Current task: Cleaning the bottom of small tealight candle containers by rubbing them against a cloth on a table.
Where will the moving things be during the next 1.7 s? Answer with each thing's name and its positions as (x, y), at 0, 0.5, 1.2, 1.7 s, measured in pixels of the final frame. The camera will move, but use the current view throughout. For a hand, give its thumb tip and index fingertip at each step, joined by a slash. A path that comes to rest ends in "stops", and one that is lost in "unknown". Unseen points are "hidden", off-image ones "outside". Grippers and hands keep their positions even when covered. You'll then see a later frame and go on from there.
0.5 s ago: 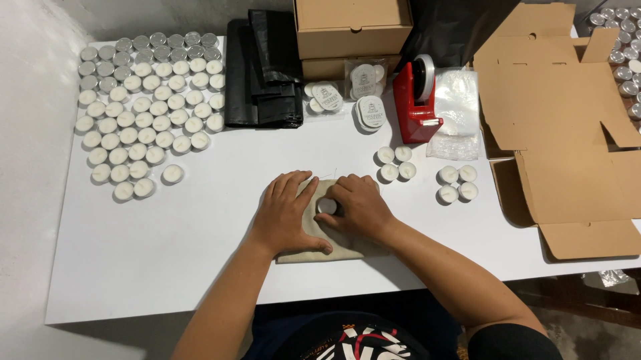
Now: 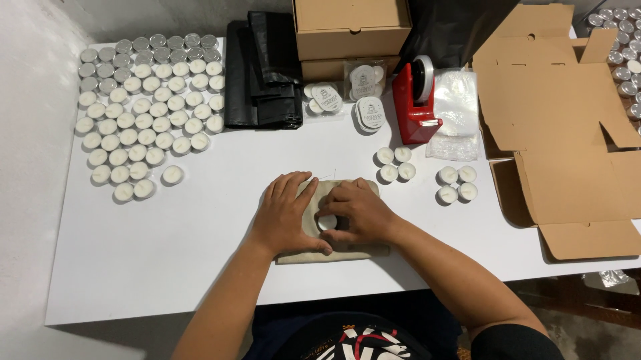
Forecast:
white tealight candle in a metal cup: (327, 222) (330, 195) (330, 196) (328, 217)
right hand: (320, 231)/(321, 213) (325, 208)/(323, 191) (325, 210)/(323, 193) (321, 226)/(320, 208)

